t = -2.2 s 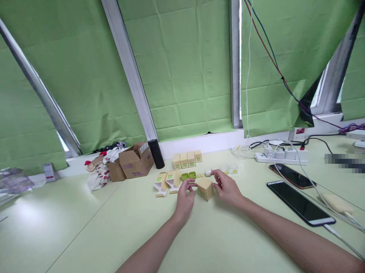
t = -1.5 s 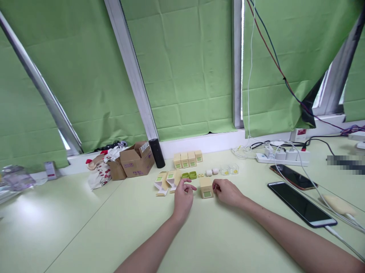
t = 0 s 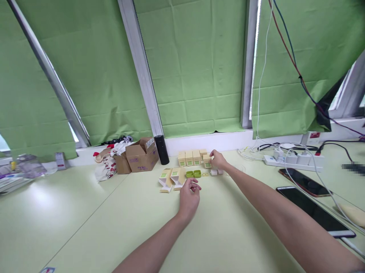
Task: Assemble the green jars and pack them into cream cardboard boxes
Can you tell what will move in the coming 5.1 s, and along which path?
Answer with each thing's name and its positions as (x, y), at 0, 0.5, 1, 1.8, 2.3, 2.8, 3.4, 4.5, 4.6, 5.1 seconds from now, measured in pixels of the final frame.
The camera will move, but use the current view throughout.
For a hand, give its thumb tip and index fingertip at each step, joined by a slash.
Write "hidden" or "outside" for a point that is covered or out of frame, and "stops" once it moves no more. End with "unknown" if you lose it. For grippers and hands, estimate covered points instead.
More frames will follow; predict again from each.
green square jar base: (197, 174) (197, 174) (197, 174) (197, 174) (197, 174) (197, 174) (198, 173) (211, 182) stops
left hand: (196, 189)/(197, 184) (198, 190)/(199, 184) (200, 191)/(201, 188) (199, 192)/(202, 189) (199, 192)/(202, 190) (195, 182)/(197, 179) (195, 179)/(197, 179) (202, 189)/(204, 180) stops
right hand: (209, 160)/(210, 156) (208, 165)/(208, 164) unknown

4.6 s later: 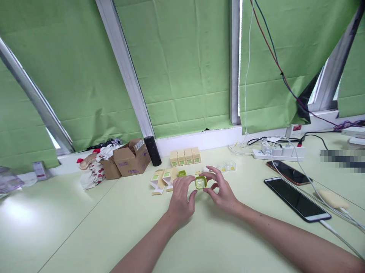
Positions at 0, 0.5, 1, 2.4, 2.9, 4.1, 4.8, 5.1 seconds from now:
green square jar base: (201, 182) (200, 183) (199, 182) (201, 184) (198, 185) (190, 180) (193, 181) (194, 182)
small yellow loop cord: (200, 172) (200, 172) (200, 172) (200, 172) (200, 172) hidden (203, 180) (206, 180)
left hand: (193, 190)/(195, 180) (194, 188)/(196, 179) (194, 184)/(194, 181) (196, 190)/(195, 178) (197, 192)/(199, 180) (190, 185)/(185, 175) (193, 186)/(189, 176) (195, 188)/(191, 178)
right hand: (206, 189)/(206, 169) (205, 186)/(203, 173) (205, 190)/(198, 176) (204, 186)/(199, 180) (202, 184)/(200, 181) (205, 182)/(202, 184) (203, 179)/(202, 182) (206, 176)/(207, 182)

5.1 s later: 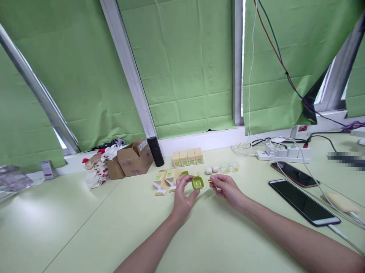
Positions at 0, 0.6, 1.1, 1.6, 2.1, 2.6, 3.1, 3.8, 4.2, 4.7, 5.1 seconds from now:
green square jar base: (197, 183) (198, 183) (201, 185) (202, 188) (202, 187) (202, 188) (200, 186) (204, 185) stops
small yellow loop cord: (209, 181) (209, 182) (205, 185) hidden hidden hidden (202, 186) (200, 185) stops
left hand: (198, 188)/(194, 178) (199, 189)/(196, 179) (201, 192)/(199, 181) (201, 195)/(200, 181) (201, 195)/(201, 182) (201, 196)/(202, 183) (200, 192)/(200, 179) (197, 187)/(198, 188) (199, 187)/(200, 191) stops
right hand: (210, 176)/(210, 183) (208, 185)/(208, 183) (210, 185)/(205, 185) (210, 185)/(205, 187) (209, 185)/(205, 189) (208, 186)/(204, 191) (211, 190)/(202, 183) stops

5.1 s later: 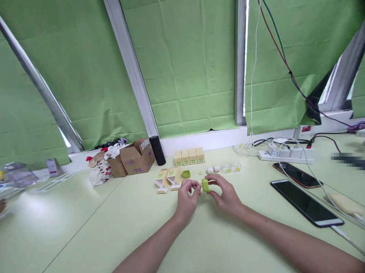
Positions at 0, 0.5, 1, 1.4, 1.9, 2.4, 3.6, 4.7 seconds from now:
left hand: (199, 185)/(200, 190) (199, 184)/(199, 190) (198, 184)/(198, 190) (197, 184)/(197, 188) (202, 189)/(200, 176) (201, 190)/(202, 178) stops
right hand: (211, 190)/(205, 180) (211, 189)/(206, 180) (211, 189)/(206, 179) (212, 189)/(206, 178) (213, 188)/(205, 174) (212, 190)/(203, 185) (212, 189)/(202, 187) (211, 180)/(211, 181)

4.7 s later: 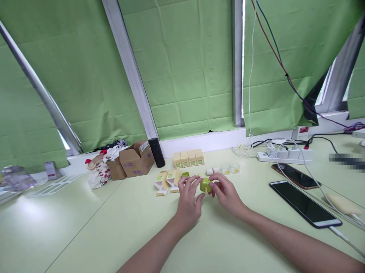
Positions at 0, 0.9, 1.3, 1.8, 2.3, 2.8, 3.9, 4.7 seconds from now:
green square jar base: (206, 186) (196, 183) (195, 182) (195, 183) (194, 184) (194, 184) (197, 185) (200, 186)
small yellow loop cord: (206, 190) hidden hidden hidden hidden hidden (192, 187) (194, 188)
white jar insert: (216, 170) (216, 170) (215, 170) (210, 162) (207, 177) (207, 183) stops
left hand: (200, 193)/(203, 180) (199, 188)/(194, 177) (200, 188)/(192, 178) (199, 190)/(190, 179) (199, 190)/(190, 179) (198, 191)/(191, 180) (199, 192)/(197, 179) (203, 194)/(200, 181)
right hand: (211, 182)/(210, 183) (219, 182)/(213, 177) (219, 171)/(214, 168) (210, 164)/(211, 162) (210, 177)/(208, 177) (205, 189)/(207, 180) (204, 184)/(204, 182) (204, 184)/(204, 186)

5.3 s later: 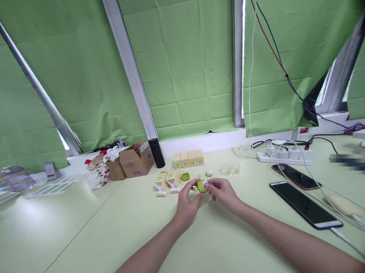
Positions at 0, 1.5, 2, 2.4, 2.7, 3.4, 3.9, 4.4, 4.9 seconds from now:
small yellow loop cord: (195, 189) hidden hidden hidden hidden hidden hidden (204, 189) (205, 189)
white jar insert: (205, 186) (202, 189) (203, 188) (203, 187) (202, 188) (203, 187) (203, 186) (204, 179) (207, 181)
left hand: (204, 193)/(200, 180) (200, 185)/(200, 177) (203, 186)/(200, 176) (200, 186)/(200, 175) (204, 188)/(201, 176) (204, 187)/(201, 176) (204, 188)/(200, 174) (196, 188)/(194, 176) (198, 192)/(205, 180)
right hand: (204, 183)/(205, 190) (205, 191)/(198, 183) (206, 191)/(200, 183) (206, 191)/(200, 182) (206, 191)/(199, 183) (207, 191)/(199, 182) (208, 191)/(202, 180) (206, 181)/(206, 176) (207, 178)/(204, 183)

